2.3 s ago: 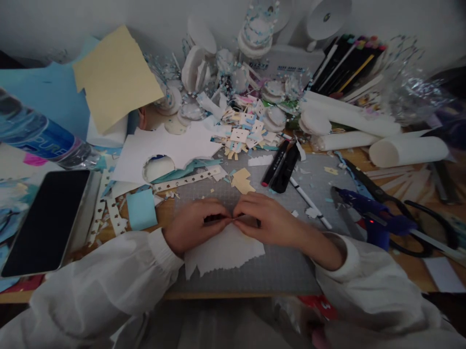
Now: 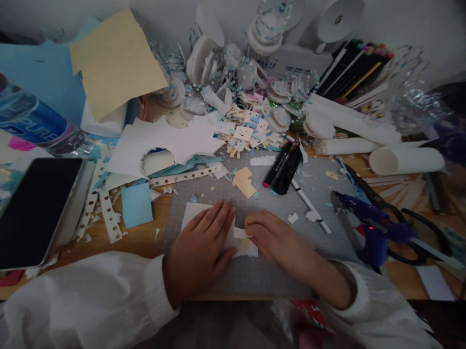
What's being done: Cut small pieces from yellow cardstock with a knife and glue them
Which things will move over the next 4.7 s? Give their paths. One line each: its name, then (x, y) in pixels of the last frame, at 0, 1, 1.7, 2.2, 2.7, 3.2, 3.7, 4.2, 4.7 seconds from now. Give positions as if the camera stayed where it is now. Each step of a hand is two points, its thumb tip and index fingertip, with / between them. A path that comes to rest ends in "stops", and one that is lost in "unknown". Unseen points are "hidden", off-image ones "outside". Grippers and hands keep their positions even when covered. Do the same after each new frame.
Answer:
large white paper piece: (192, 213) (202, 210) (185, 208) stops
small white paper piece: (246, 243) (258, 256) (241, 245) stops
small yellow cardstock square: (244, 245) (261, 259) (240, 246) (244, 244) (224, 247) (215, 256) (214, 267) (217, 264) (217, 270)
blue hot glue gun: (374, 219) (374, 219) (374, 219) (378, 224) (465, 248) (321, 284) (302, 275) (302, 292) (312, 280)
left hand: (235, 247)/(236, 212) (219, 242)/(208, 188) (238, 322)/(243, 265) (246, 250)/(241, 241) (216, 244)/(230, 230) (202, 257)/(219, 238) (205, 275)/(220, 244) (205, 274)/(221, 243) (206, 276)/(223, 246)
right hand: (251, 231)/(245, 239) (259, 248)/(253, 243) (390, 299)/(374, 289) (357, 234)/(369, 231) (432, 263)/(412, 271) (288, 281)/(303, 270) (283, 278)/(292, 262) (285, 291)/(290, 278) (295, 277)/(298, 266)

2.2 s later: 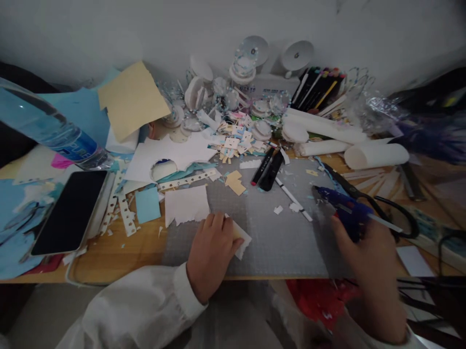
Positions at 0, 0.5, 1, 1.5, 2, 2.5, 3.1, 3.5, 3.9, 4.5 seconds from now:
small yellow cardstock square: (237, 233) (214, 225) (209, 234) (207, 238) (210, 237) (209, 241) stops
blue hot glue gun: (349, 209) (396, 213) (291, 250) (280, 248) (278, 259) (286, 250) (284, 254) (279, 259) (279, 255) (284, 266)
left hand: (239, 238)/(234, 231) (207, 220)/(220, 214) (199, 232)/(213, 222) (200, 242)/(212, 224) (200, 242)/(213, 224) (201, 243)/(215, 226) stops
right hand: (331, 218)/(345, 217) (374, 228)/(365, 238) (267, 251)/(279, 243) (265, 252)/(274, 241) (266, 260)/(269, 250) (274, 249)/(276, 241) (274, 250)/(272, 246) (268, 255)/(265, 250) (267, 252)/(265, 246) (273, 261)/(272, 255)

